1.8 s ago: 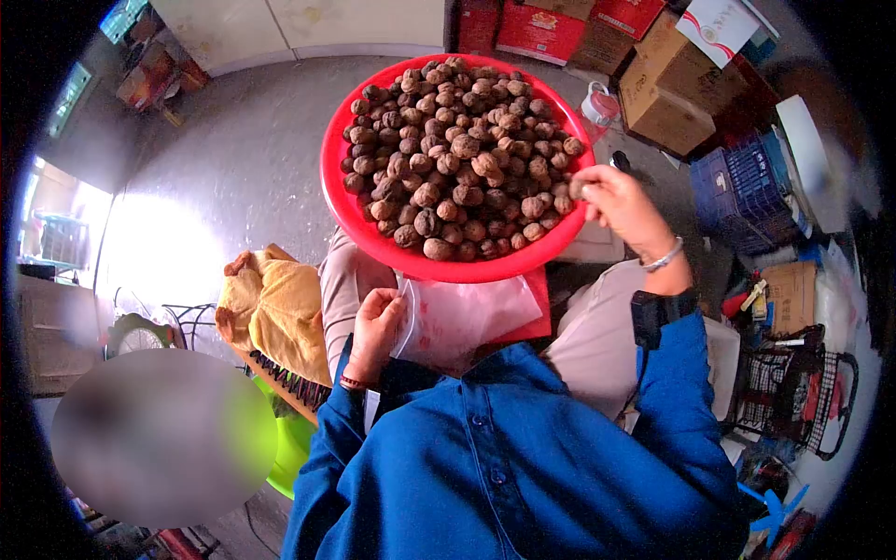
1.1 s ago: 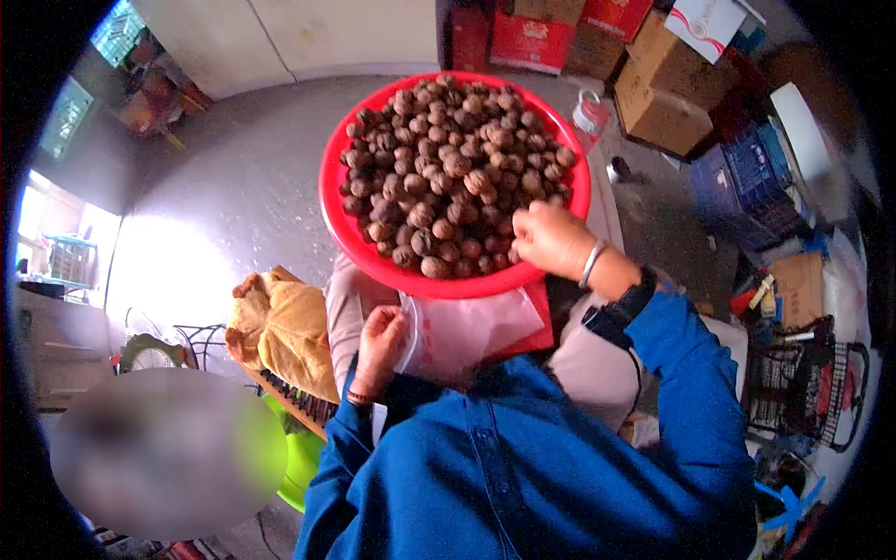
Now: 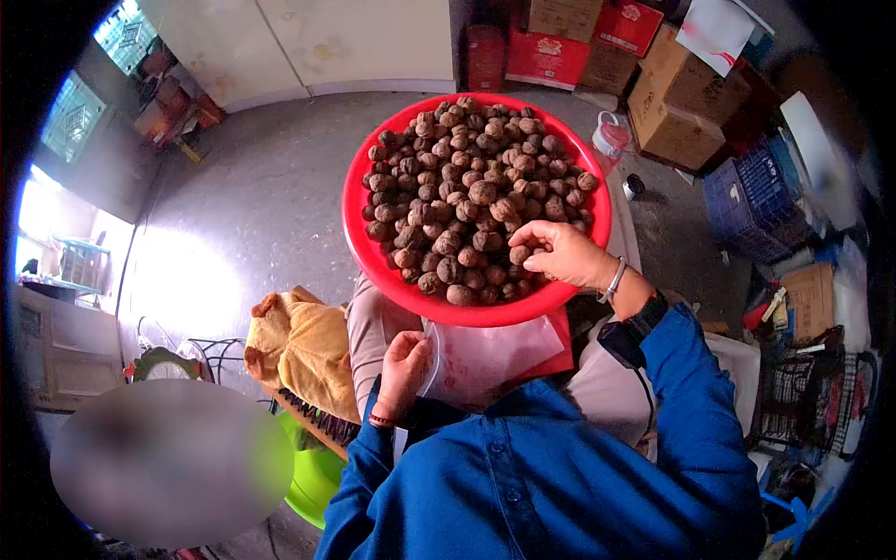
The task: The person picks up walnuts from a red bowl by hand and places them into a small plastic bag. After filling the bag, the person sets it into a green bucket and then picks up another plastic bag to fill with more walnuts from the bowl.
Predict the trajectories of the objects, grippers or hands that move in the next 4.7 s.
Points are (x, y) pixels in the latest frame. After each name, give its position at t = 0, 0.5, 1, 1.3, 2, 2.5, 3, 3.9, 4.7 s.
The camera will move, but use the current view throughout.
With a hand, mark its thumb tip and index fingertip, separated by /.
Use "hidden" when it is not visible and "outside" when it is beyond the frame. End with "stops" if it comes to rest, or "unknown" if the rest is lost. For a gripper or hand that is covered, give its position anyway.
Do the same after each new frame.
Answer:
right hand: (526, 262)/(514, 245) (512, 242)/(516, 214) (472, 215)/(479, 195) (478, 224)/(479, 208) (473, 272)/(475, 247) (510, 189)/(500, 180) (504, 193)/(492, 184) (442, 236)/(441, 217) (499, 199)/(496, 191)

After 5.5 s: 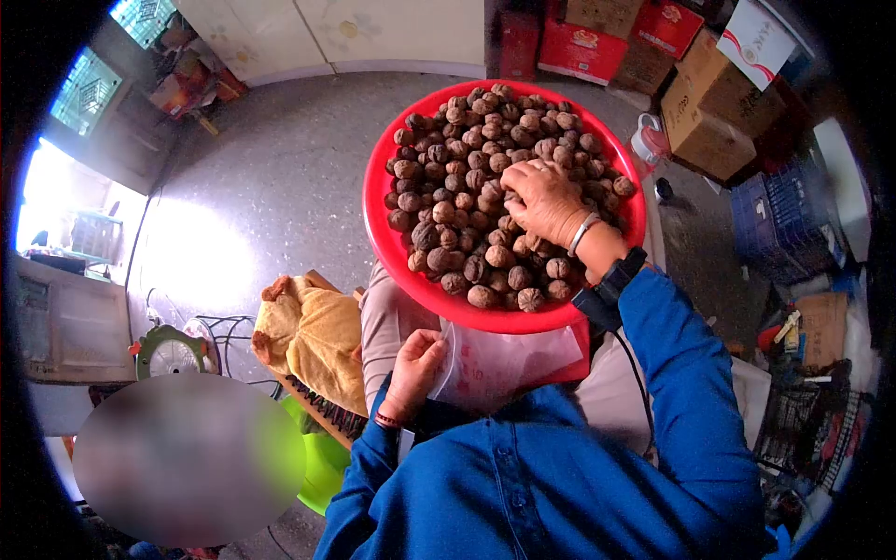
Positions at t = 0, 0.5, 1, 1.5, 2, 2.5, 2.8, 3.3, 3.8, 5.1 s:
clear plastic zip bag: (504, 360) (505, 359) (505, 361) (503, 362) (507, 362) (510, 361) (512, 364) (507, 375) (487, 395) (505, 399)
large ridged walnut: (531, 300) (531, 300) (531, 300) (531, 300) (531, 300) (531, 300) (531, 300) (531, 300) (531, 300) (477, 368)
small dark walnut: hidden hidden hidden (476, 232) (688, 218) hidden hidden hidden hidden hidden
left hand: (442, 338)/(443, 336) (442, 338)/(443, 335) (442, 338)/(443, 335) (443, 339)/(443, 335) (445, 340)/(448, 340) (447, 344)/(451, 344) (449, 346)/(453, 345) (450, 356)/(450, 351) (452, 379)/(452, 366) (448, 357)/(445, 351)
right hand: (511, 199)/(509, 183) (542, 162)/(550, 158) (474, 241)/(469, 230) (489, 239)/(474, 222) (688, 225)/(686, 212) (749, 370)/(746, 375) (737, 370)/(735, 375) (673, 314)/(670, 302) (497, 388)/(490, 383) (488, 384)/(474, 355)

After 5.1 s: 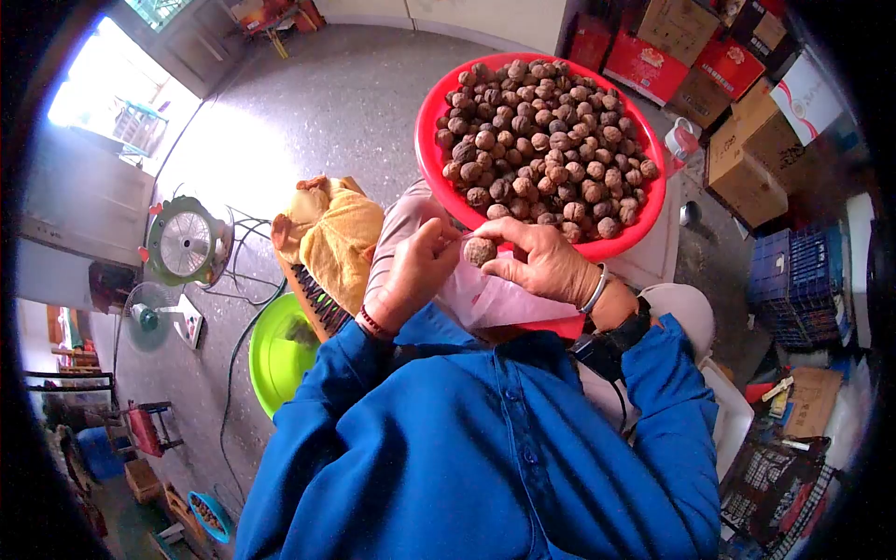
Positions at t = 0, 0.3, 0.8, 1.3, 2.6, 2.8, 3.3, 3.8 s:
right hand: (487, 260)/(482, 230) (487, 271)/(481, 239) (543, 191)/(543, 183) (543, 225)/(547, 204) (516, 215)/(511, 197) (510, 216)/(501, 200) (509, 214)/(504, 196) (504, 225)/(499, 207)

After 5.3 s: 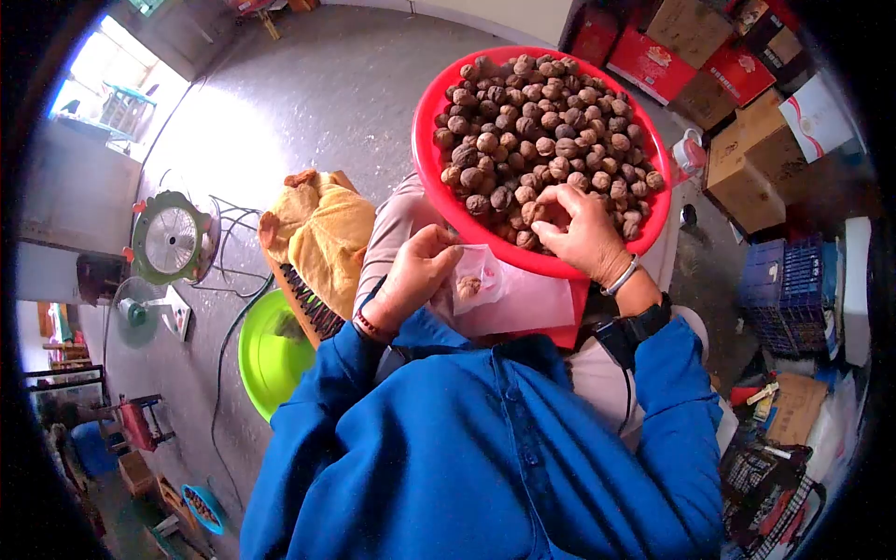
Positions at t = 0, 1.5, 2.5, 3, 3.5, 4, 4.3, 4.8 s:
clear plastic zip bag: (504, 295) (509, 302) (489, 308) (500, 305) (514, 299) stops
brown walnut: hidden hidden hidden hidden hidden hidden (540, 231) (472, 293)
left hand: (460, 245)/(458, 243) (462, 256)/(467, 243) (463, 255)/(467, 242) (469, 258)/(458, 243) (462, 276)/(474, 245) stops
right hand: (540, 219)/(544, 200) (574, 236)/(581, 226) (508, 297)/(500, 288) (513, 285)/(509, 282) (540, 245)/(540, 237) (575, 226)/(583, 215) (546, 237)/(552, 219) (539, 232)/(548, 214)

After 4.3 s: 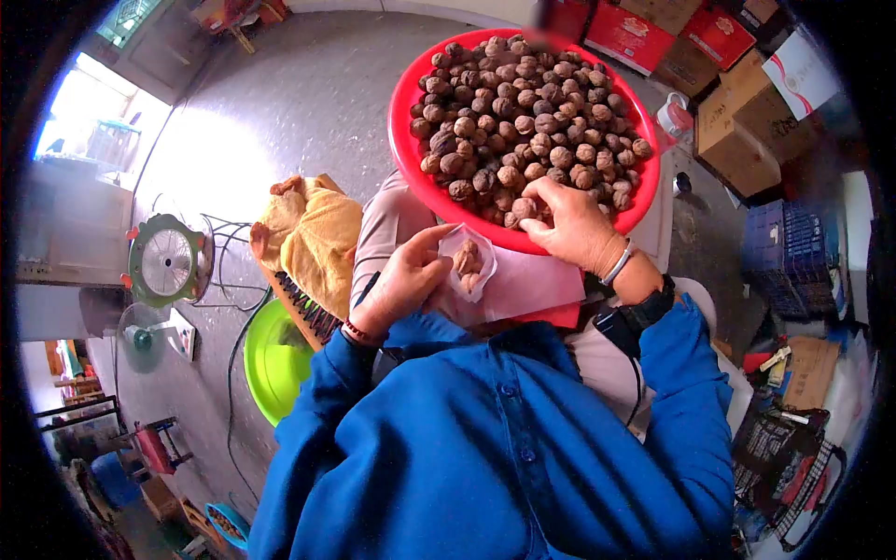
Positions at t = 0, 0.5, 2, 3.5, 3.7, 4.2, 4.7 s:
brown walnut: (524, 209) (462, 280) hidden hidden hidden hidden hidden
right hand: (531, 215)/(535, 195) (523, 209)/(530, 190) (527, 237)/(528, 219) (578, 201)/(596, 190) (578, 203)/(592, 193) (533, 219)/(539, 208) (521, 215)/(522, 198)

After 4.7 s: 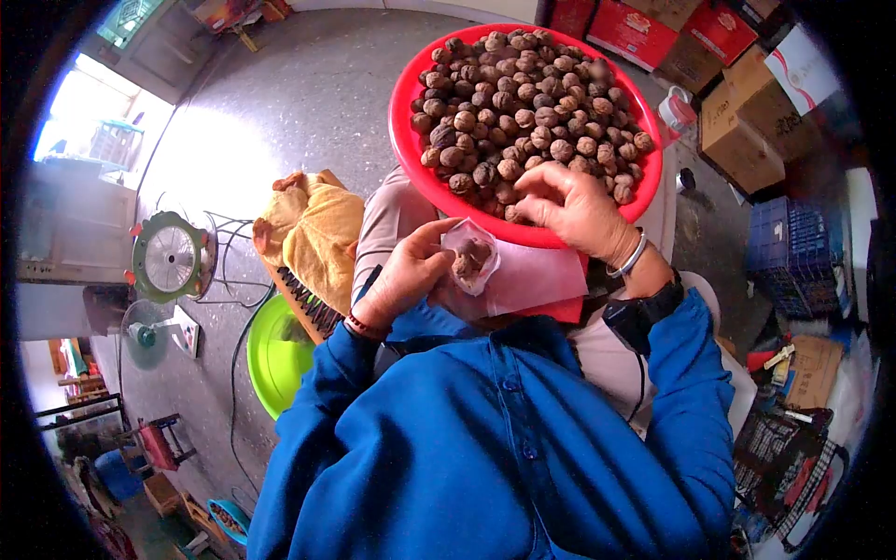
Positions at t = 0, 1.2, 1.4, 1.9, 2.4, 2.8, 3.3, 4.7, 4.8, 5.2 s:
clear plastic zip bag: (505, 276) (504, 275) (506, 275) (508, 277) (506, 277) (500, 280) (481, 280) (490, 276) (494, 276) (499, 275)
wrinkled brown walnut: hidden (578, 168) (562, 169) (547, 175) (515, 195) (479, 266) hidden hidden hidden hidden
left hand: (451, 255)/(462, 220) (447, 258)/(459, 223) (447, 257)/(460, 221) (450, 258)/(460, 221) (451, 254)/(462, 221) (449, 256)/(458, 224) (452, 248)/(455, 235) (439, 252)/(455, 244) (438, 251)/(453, 244) (450, 257)/(460, 249)
right hand: (519, 206)/(521, 189) (579, 172)/(583, 151) (569, 176)/(572, 157) (554, 187)/(546, 163) (524, 205)/(517, 182) (506, 240)/(500, 220) (500, 270)/(496, 265) (560, 160)/(573, 138) (554, 167)/(569, 155) (552, 267)/(566, 265)

